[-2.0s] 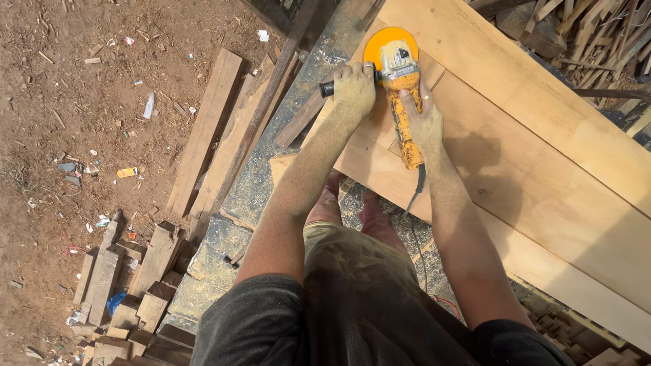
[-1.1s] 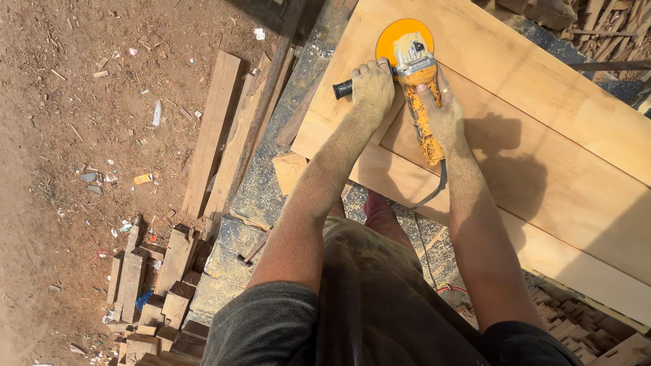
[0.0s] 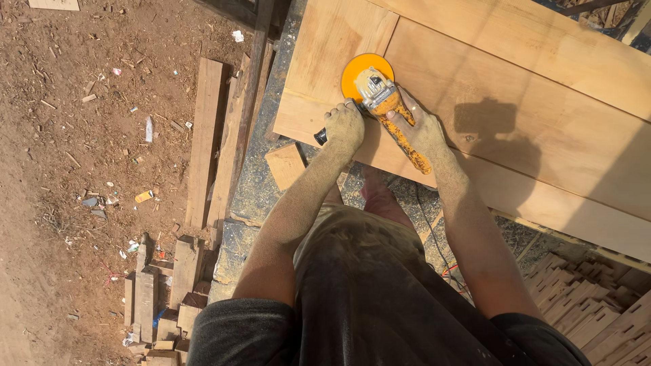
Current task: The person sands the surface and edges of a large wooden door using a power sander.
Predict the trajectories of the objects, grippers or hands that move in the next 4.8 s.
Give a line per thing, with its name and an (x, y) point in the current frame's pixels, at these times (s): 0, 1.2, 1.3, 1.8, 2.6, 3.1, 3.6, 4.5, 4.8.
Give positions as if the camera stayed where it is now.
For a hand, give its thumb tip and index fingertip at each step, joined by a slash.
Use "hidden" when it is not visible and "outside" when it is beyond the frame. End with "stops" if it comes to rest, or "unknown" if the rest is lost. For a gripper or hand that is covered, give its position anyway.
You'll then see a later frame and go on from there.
yellow angle grinder with sanding disc: (384, 103) (311, 141) (298, 130) (303, 155) (372, 166) (337, 115) (343, 38) (344, 42) (345, 46)
left hand: (355, 119)/(346, 106) (298, 152)/(288, 141) (281, 147)/(274, 137) (287, 168)/(279, 159) (350, 178)/(344, 167) (311, 126)/(307, 114) (311, 46)/(304, 33) (318, 55)/(311, 38) (320, 56)/(314, 42)
right hand: (390, 115)/(402, 88) (307, 155)/(317, 128) (293, 148)/(304, 121) (298, 169)/(309, 140) (373, 178)/(385, 156) (334, 126)/(346, 99) (342, 42)/(360, 18) (340, 48)/(357, 29) (342, 55)/(358, 34)

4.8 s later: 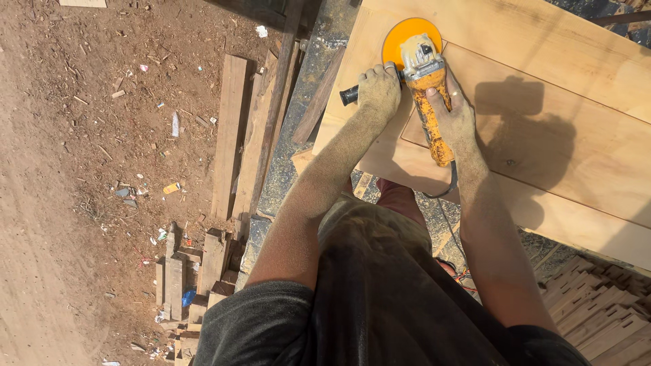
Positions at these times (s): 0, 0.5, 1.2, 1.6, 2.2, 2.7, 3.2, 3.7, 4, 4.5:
yellow angle grinder with sanding disc: (425, 78) (403, 84) (408, 66) (415, 95) (402, 140) (375, 209) (378, 127) (409, 42) (385, 96) (398, 104)
left hand: (391, 85)/(385, 71) (368, 88)/(362, 79) (372, 71)/(366, 58) (382, 101)/(376, 89) (370, 146)/(361, 135) (365, 220)/(350, 214) (356, 143)/(347, 134) (369, 53)/(366, 41) (360, 110)/(349, 98) (373, 119)/(362, 109)
right hand: (431, 92)/(445, 68) (406, 97)/(423, 72) (410, 77)/(425, 52) (419, 109)/(431, 82) (407, 156)/(418, 128) (385, 222)/(387, 193) (382, 142)/(389, 116) (408, 59)/(414, 31) (390, 109)/(400, 82) (399, 115)/(406, 89)

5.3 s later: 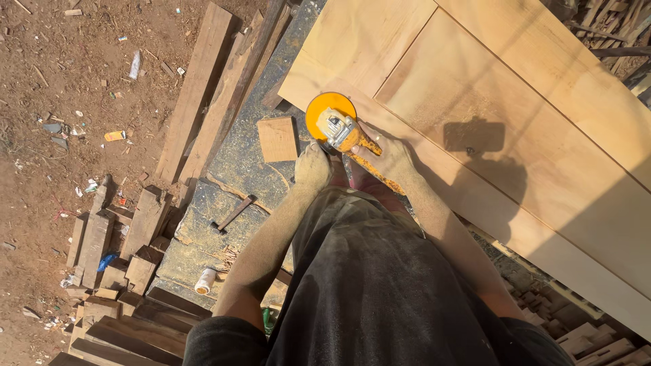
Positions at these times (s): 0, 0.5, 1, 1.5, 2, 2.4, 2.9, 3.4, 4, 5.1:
yellow angle grinder with sanding disc: (348, 140) (435, 57) (421, 84) (461, 35) (400, 133) (414, 100) (452, 18) (449, 56) (401, 101) (419, 34)
left hand: (330, 157)/(317, 147) (397, 71)/(390, 60) (381, 96)/(375, 82) (413, 46)/(410, 34) (370, 143)/(361, 132) (379, 110)/(374, 96) (410, 31)/(404, 16) (401, 67)/(398, 50) (364, 114)/(358, 96) (379, 38)/(377, 27)
right hand: (357, 150)/(365, 123) (441, 66)/(447, 47) (434, 94)/(444, 73) (473, 50)/(482, 31) (411, 146)/(424, 126) (423, 112)/(437, 90) (470, 30)/(481, 14) (460, 69)/(475, 45) (407, 117)/(422, 98) (421, 43)/(430, 23)

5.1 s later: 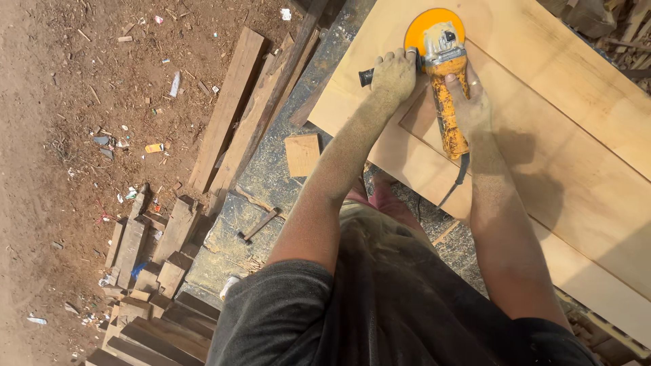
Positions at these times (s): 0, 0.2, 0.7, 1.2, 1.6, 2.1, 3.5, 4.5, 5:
yellow angle grinder with sanding disc: (447, 67) (415, 43) (349, 96) (330, 128) (412, 88) (352, 178) (480, 255) (454, 42) (544, 67)
left hand: (406, 68)/(405, 58) (377, 52)/(376, 40) (326, 111)/(321, 103) (312, 143)/(307, 136) (381, 93)/(376, 83) (331, 186)/(327, 174) (449, 238)/(450, 227) (410, 45)/(409, 28) (501, 56)/(501, 40)
right hand: (447, 77)/(457, 58) (415, 50)/(428, 33) (348, 107)/(361, 84) (328, 138)/(341, 111) (409, 103)/(425, 85) (348, 192)/(358, 168) (482, 268)/(486, 256) (455, 56)/(480, 36) (553, 75)/(573, 62)

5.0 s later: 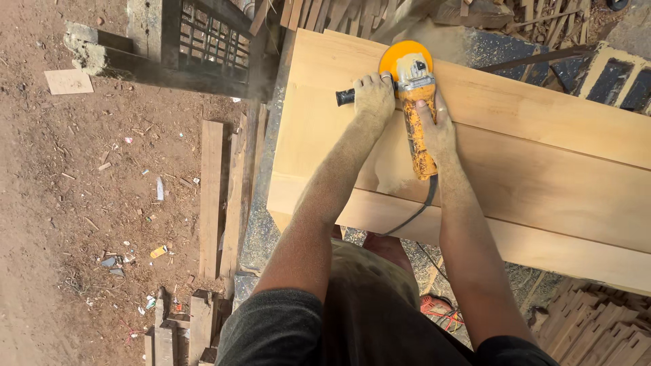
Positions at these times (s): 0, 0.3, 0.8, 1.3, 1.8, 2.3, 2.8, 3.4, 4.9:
yellow angle grinder with sanding disc: (417, 94) (453, 97) (556, 150) (403, 96) (304, 70) (304, 118) (312, 79) (362, 132) (347, 250)
left hand: (384, 92)/(380, 79) (419, 97)/(414, 85) (527, 133)/(531, 117) (382, 96)/(373, 80) (276, 82)/(273, 73) (281, 138)/(275, 127) (287, 93)/(279, 81) (335, 140)/(328, 130) (315, 253)/(309, 240)
right hand: (419, 101)/(435, 85) (463, 108)/(474, 91) (562, 161)/(556, 149) (408, 106)/(414, 89) (300, 75)/(318, 59) (301, 124)/(316, 102) (312, 88)/(328, 68) (365, 144)/(375, 124) (351, 283)/(363, 251)

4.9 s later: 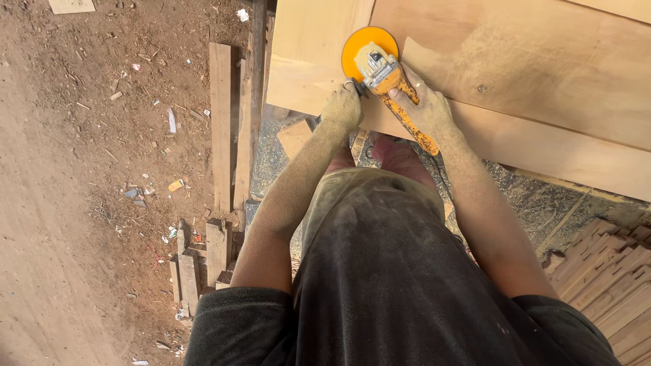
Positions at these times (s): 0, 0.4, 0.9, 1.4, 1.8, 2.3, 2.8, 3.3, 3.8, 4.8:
yellow angle grinder with sanding disc: (388, 80) (356, 141) (496, 150) (243, 125) (422, 79) (567, 135) (512, 128) (435, 93) (372, 89) (380, 75)
left hand: (353, 102)/(347, 90) (337, 157)/(327, 147) (461, 138)/(465, 125) (240, 145)/(214, 138) (384, 90)/(376, 74) (532, 125)/(534, 107) (481, 118)/(479, 102) (400, 95)/(396, 75) (347, 96)/(336, 81) (351, 86)/(343, 71)
right hand: (391, 93)/(405, 66) (368, 152)/(380, 128) (494, 161)/(512, 143) (257, 132)/(260, 100) (432, 90)/(443, 70) (577, 143)/(584, 130) (521, 136)/(535, 122) (440, 103)/(455, 87) (373, 99)/(389, 81) (382, 83)/(397, 64)

